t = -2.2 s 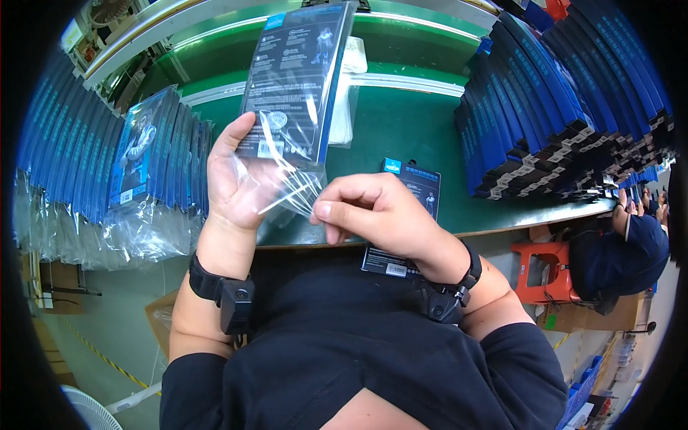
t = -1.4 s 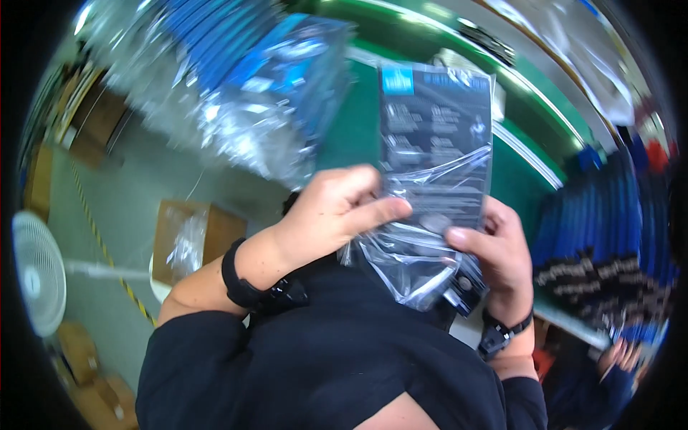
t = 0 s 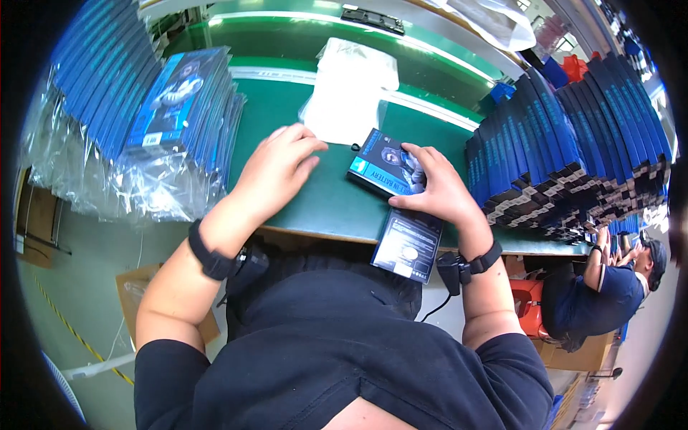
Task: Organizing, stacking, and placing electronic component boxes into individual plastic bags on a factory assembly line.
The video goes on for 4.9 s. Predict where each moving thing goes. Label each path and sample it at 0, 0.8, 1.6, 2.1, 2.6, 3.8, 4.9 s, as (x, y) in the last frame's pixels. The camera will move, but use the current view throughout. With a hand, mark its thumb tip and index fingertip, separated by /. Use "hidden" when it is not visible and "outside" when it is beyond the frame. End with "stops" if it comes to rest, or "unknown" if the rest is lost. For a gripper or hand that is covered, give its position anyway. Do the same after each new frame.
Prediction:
blue battery box: (387, 164) (352, 180) (348, 157) (357, 166) (363, 161) (349, 124) (169, 85)
blue battery box: (409, 243) (409, 243) (409, 243) (409, 243) (409, 243) (409, 243) (449, 179)
clear plastic bag: hidden (346, 104) (348, 95) (346, 98) (342, 100) (345, 111) (166, 88)
left hand: (315, 158)/(320, 149) (330, 120)/(330, 118) (320, 121)/(328, 111) (320, 107)/(323, 105) (312, 108)/(318, 101) (338, 84)/(351, 90) (171, 116)/(161, 79)
right hand: (396, 203)/(408, 146) (371, 152)/(346, 144) (368, 128)/(339, 116) (370, 137)/(355, 119) (372, 133)/(360, 118) (380, 167)/(375, 134) (416, 231)/(410, 194)

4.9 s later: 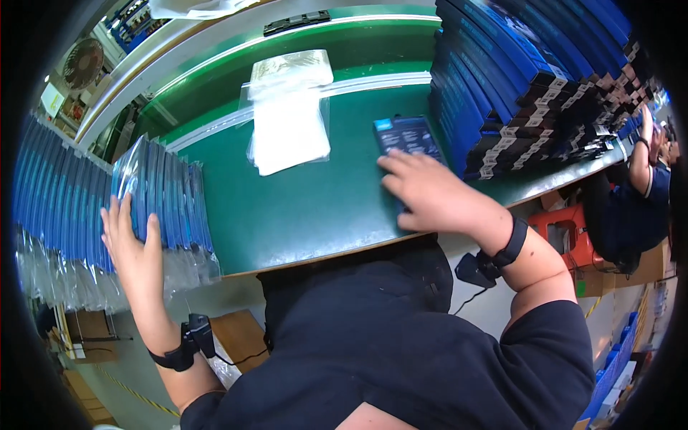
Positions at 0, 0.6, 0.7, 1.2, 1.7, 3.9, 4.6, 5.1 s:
blue battery box: (411, 159) (423, 133) stops
clear plastic bag: (130, 196) (134, 210) stops
clear plastic bag: hidden (293, 123) (294, 124) (300, 124) (295, 122) (247, 104) (277, 92) (303, 109)
loose stack of clear plastic bags: (289, 131) (289, 131) (289, 131) (289, 131) (289, 131) (289, 131) (289, 131) (304, 123)
left hand: (144, 217)/(121, 194) (276, 105)/(258, 93) (276, 99)/(274, 94) (270, 116)/(263, 118) (270, 127)/(276, 130) (268, 122)/(269, 121) (257, 95)/(268, 102) (282, 94)/(275, 86)
right hand: (407, 221)/(387, 185) (382, 180)/(373, 148) (377, 158)/(368, 130) (294, 92)/(304, 91) (307, 89)/(305, 93) (264, 95)/(262, 94) (298, 70)/(291, 72) (322, 111)/(323, 119)

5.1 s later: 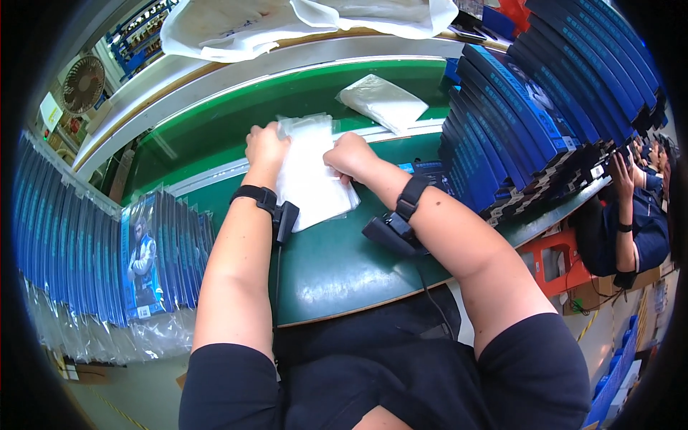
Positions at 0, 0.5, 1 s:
left hand: (287, 138)/(279, 129) (292, 162)/(266, 165) (309, 164)/(285, 167)
right hand: (331, 160)/(332, 167) (331, 157)/(343, 151) (336, 166)/(342, 156)

